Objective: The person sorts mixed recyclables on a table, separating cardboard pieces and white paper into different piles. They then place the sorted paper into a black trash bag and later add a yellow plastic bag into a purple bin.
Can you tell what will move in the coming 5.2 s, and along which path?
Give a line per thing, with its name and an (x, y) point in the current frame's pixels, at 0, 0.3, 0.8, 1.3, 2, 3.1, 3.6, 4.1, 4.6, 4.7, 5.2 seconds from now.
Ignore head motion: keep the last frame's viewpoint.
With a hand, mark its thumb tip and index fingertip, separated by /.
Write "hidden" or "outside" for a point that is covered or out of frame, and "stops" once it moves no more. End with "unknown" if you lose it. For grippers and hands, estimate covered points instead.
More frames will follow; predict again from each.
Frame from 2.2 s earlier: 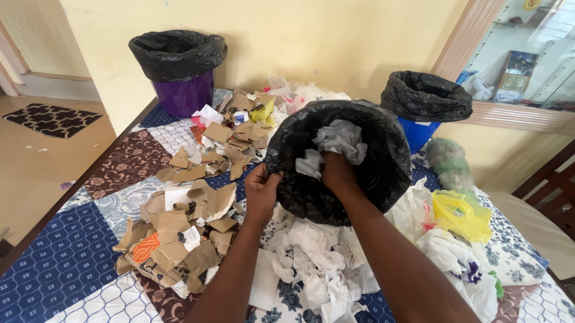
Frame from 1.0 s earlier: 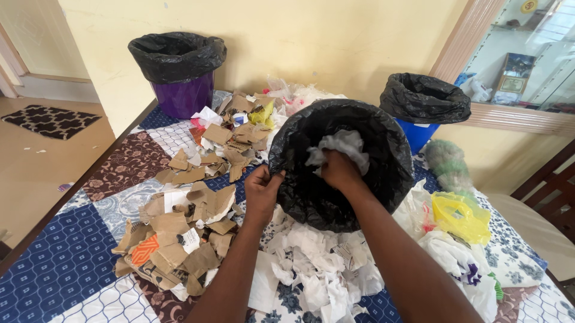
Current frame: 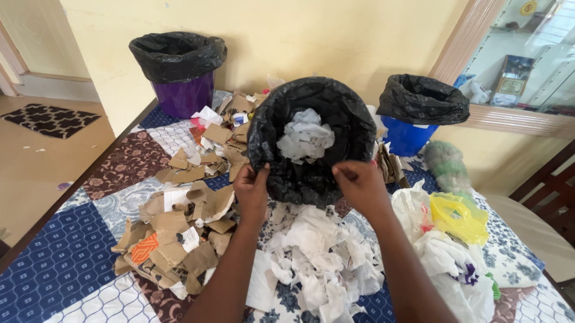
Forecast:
bin with black liner: (312, 142) (299, 138) (297, 139) (301, 144) (304, 150) stops
crumpled white tissue wad: (305, 136) (291, 134) (293, 137) (293, 139) stops
bunch of torn white tissues: hidden hidden hidden hidden hidden hidden hidden hidden (333, 238) (332, 237) (350, 220)
heap of white tissue scraps: (316, 256) (316, 256) (313, 261) (322, 257) (325, 259) (305, 252) stops
right hand: (337, 173)/(337, 170) (334, 208)/(336, 205) (303, 228)/(303, 209) (332, 224)/(324, 210) (354, 262)/(349, 244) (324, 235)/(317, 222) (370, 252)/(368, 243) (367, 265)/(368, 254) (334, 229)/(341, 209) (338, 237)/(329, 210) (357, 208)/(356, 194)

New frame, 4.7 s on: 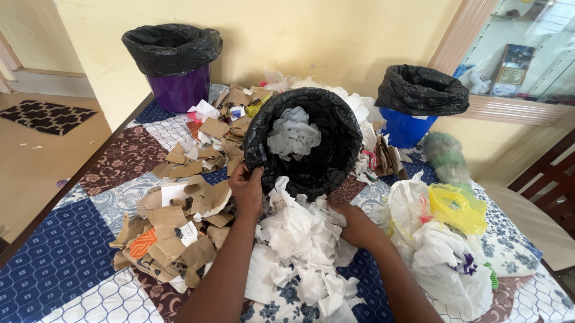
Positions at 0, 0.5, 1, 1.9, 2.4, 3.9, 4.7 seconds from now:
bunch of torn white tissues: (331, 229) (348, 212) (337, 241) (342, 211) (314, 159) (291, 153) (298, 153)
right hand: (337, 228)/(327, 202) (354, 199)/(354, 185) (342, 260)/(344, 231) (362, 224)/(364, 229) (320, 169)/(324, 164) (306, 163)/(296, 147) (290, 207)/(284, 199)

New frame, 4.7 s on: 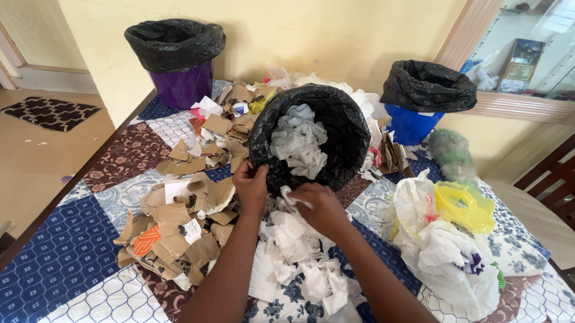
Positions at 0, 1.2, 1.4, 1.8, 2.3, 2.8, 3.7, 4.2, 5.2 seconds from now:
bin with black liner: (309, 141) (304, 137) (303, 134) (298, 129) (289, 123) (292, 124) (312, 136) (317, 145) (319, 149)
bunch of torn white tissues: (303, 151) (303, 148) (302, 146) (299, 140) (292, 135) (294, 136) (307, 146) (311, 155) hidden
small crumpled white tissue: hidden hidden hidden hidden hidden (349, 252) (349, 252) (349, 252) (342, 179)
left hand: (265, 165)/(262, 170) (262, 165)/(259, 168) (261, 164)/(259, 167) (259, 163)/(255, 167) (253, 161)/(249, 166) (255, 161)/(251, 167) (268, 165)/(264, 169) (271, 169)/(266, 175) (274, 170)/(265, 178)
right hand: (295, 205)/(289, 196) (296, 228)/(289, 215) (313, 236)/(308, 227) (317, 206)/(318, 189) (313, 204)/(299, 196) (336, 201)/(341, 193) (343, 215)/(351, 198) (347, 268)/(344, 228) (339, 189)/(339, 180)

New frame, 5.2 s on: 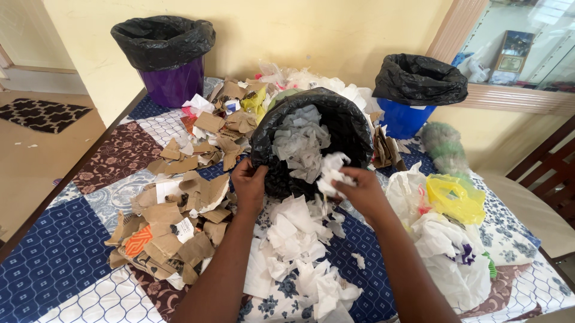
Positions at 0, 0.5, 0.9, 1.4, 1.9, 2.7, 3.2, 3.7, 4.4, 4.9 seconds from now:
bin with black liner: (311, 144) (310, 143) (311, 145) (304, 138) (300, 137) (297, 135) (298, 135) (300, 137) stops
small crumpled white tissue: (333, 174) (289, 147) (290, 150) (296, 151) (294, 150) hidden hidden hidden hidden hidden
heap of white tissue scraps: (300, 244) (300, 244) (300, 244) (300, 244) (301, 252) (317, 240) (320, 241) (325, 235) (324, 234) (309, 219)
left hand: (266, 167)/(257, 175) (264, 166)/(255, 174) (263, 165)/(254, 175) (259, 163)/(255, 167) (256, 164)/(254, 165) (256, 163)/(254, 164) (256, 164)/(254, 165) (257, 164)/(255, 168) stops
right hand: (332, 184)/(332, 174) (293, 156)/(294, 130) (292, 166)/(292, 146) (293, 199)/(287, 191) (270, 224)/(266, 213) (311, 206)/(316, 197) (328, 240)/(329, 206) (335, 255)/(342, 233) (320, 277)/(342, 242) (318, 241)/(327, 212)

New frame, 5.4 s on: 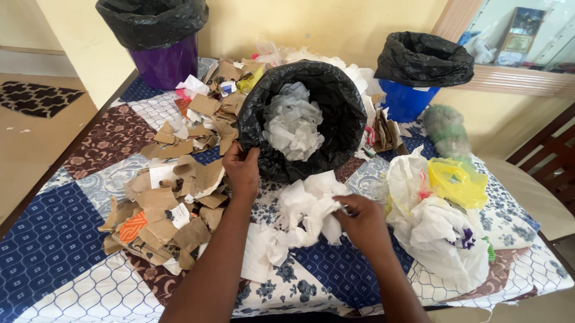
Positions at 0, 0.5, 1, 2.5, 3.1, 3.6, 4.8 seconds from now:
white tissue strip: (331, 224) (332, 157) (304, 123) hidden hidden hidden hidden
flat white paper napkin: (259, 253) (259, 253) (259, 253) (264, 238) (302, 190) (295, 189) (292, 141)
heap of white tissue scraps: (308, 208) (322, 219) stops
right hand: (335, 213)/(334, 199) (335, 156)/(347, 158) (313, 119)/(316, 112) (267, 229)/(270, 229) (322, 177)/(316, 171) (300, 203)/(303, 187) (303, 148)/(307, 136)

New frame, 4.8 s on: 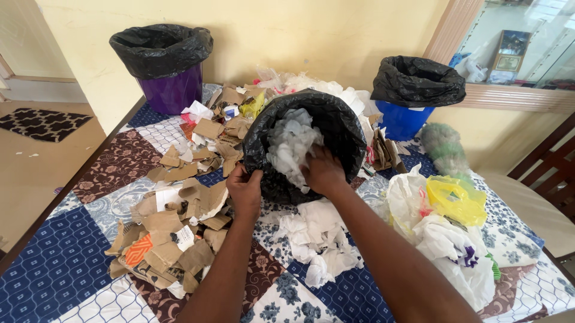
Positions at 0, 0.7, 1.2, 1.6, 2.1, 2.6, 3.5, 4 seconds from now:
crumpled white tissue sheet: (319, 220) (319, 220) (318, 220) (321, 213) (321, 214) (336, 204) (295, 145) (301, 147)
right hand: (304, 168)/(308, 156) (320, 200)/(328, 188) (325, 234)/(326, 224) (331, 227)/(334, 218) (335, 227)/(333, 217) (346, 220)/(347, 210) (293, 159)/(309, 139) (300, 168)/(306, 152)

